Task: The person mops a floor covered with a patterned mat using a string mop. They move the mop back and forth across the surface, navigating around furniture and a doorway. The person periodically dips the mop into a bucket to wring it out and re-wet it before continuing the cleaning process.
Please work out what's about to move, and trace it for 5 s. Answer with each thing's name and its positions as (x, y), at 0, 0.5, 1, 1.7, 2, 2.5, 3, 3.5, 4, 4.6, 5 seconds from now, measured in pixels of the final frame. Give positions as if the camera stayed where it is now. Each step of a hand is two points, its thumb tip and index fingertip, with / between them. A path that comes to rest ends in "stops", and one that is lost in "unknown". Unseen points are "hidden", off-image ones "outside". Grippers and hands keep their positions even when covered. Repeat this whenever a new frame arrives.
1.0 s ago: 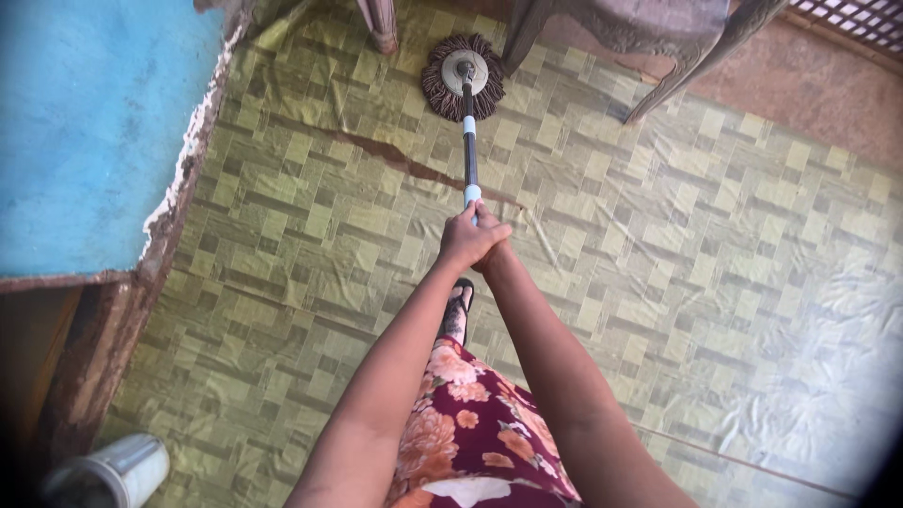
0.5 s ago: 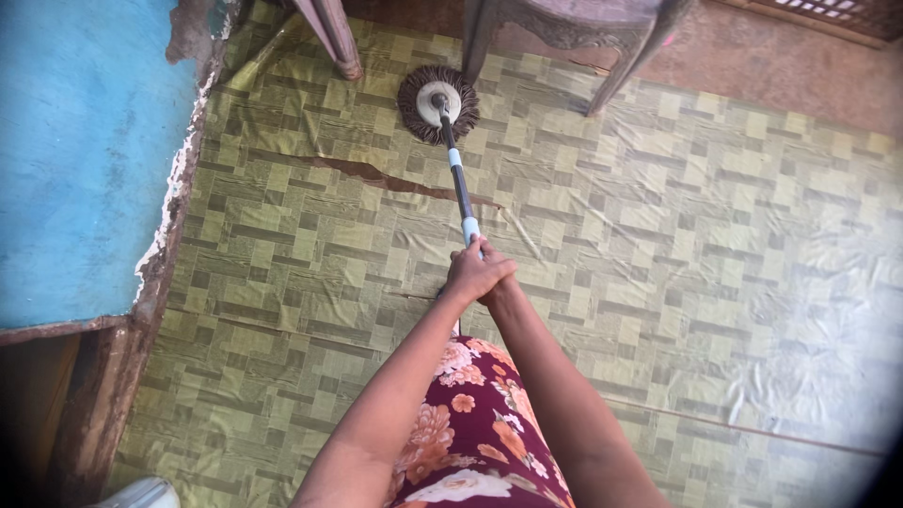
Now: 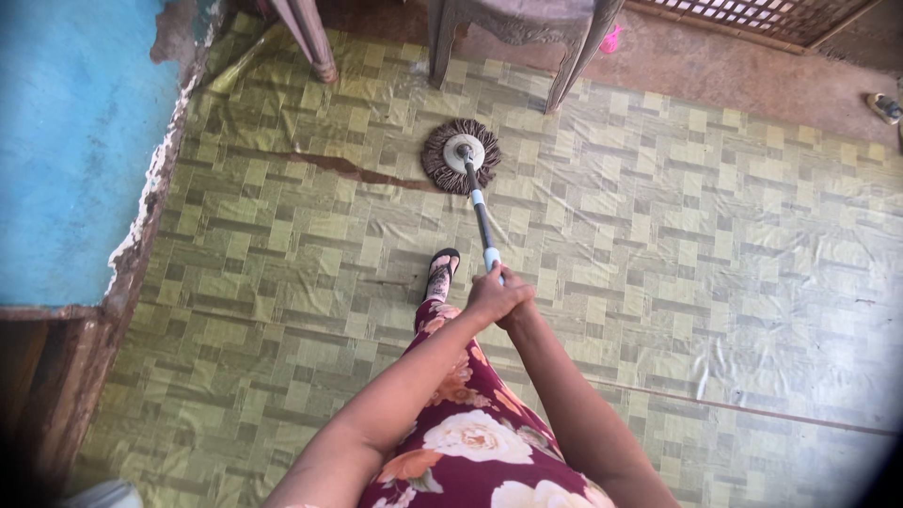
string mop with grey and light blue handle: (474, 188) (487, 72) (494, 49) (522, 125) (532, 100) (539, 73) (549, 65) (548, 100) (567, 31) (615, 101) (647, 153)
left hand: (533, 292)/(495, 261) (525, 169)/(493, 151) (514, 115)/(486, 96) (537, 237)/(508, 217) (544, 197)/(523, 178) (549, 144)/(521, 136) (566, 159)/(549, 129) (575, 203)/(579, 198) (604, 74)/(600, 75) (719, 224)/(695, 215) (796, 273)/(774, 264)
right hand: (506, 262)/(487, 263) (499, 163)/(483, 171) (487, 120)/(474, 127) (515, 224)/(500, 232) (522, 186)/(504, 199) (528, 126)/(517, 144) (536, 154)/(525, 159) (545, 205)/(525, 197) (560, 105)/(541, 107) (644, 217)/(624, 202) (641, 249)/(636, 246)

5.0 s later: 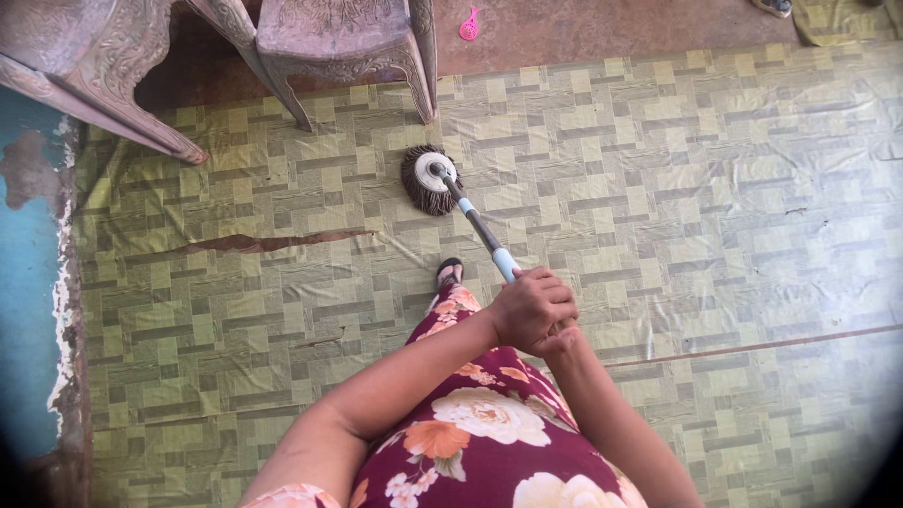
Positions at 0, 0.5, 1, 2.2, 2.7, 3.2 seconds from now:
string mop with grey and light blue handle: (463, 202) (492, 138) (519, 112) outside (561, 40) outside
left hand: (573, 336)/(566, 320) (516, 178)/(507, 190) (568, 179)/(567, 185) (583, 76)/(552, 73) (623, 87)/(621, 95) (570, 1)/(574, 14)
right hand: (513, 275)/(512, 269) (560, 194)/(555, 204) (572, 190)/(576, 195) (550, 94)/(554, 95) (580, 122)/(568, 129) (528, 49)/(527, 63)

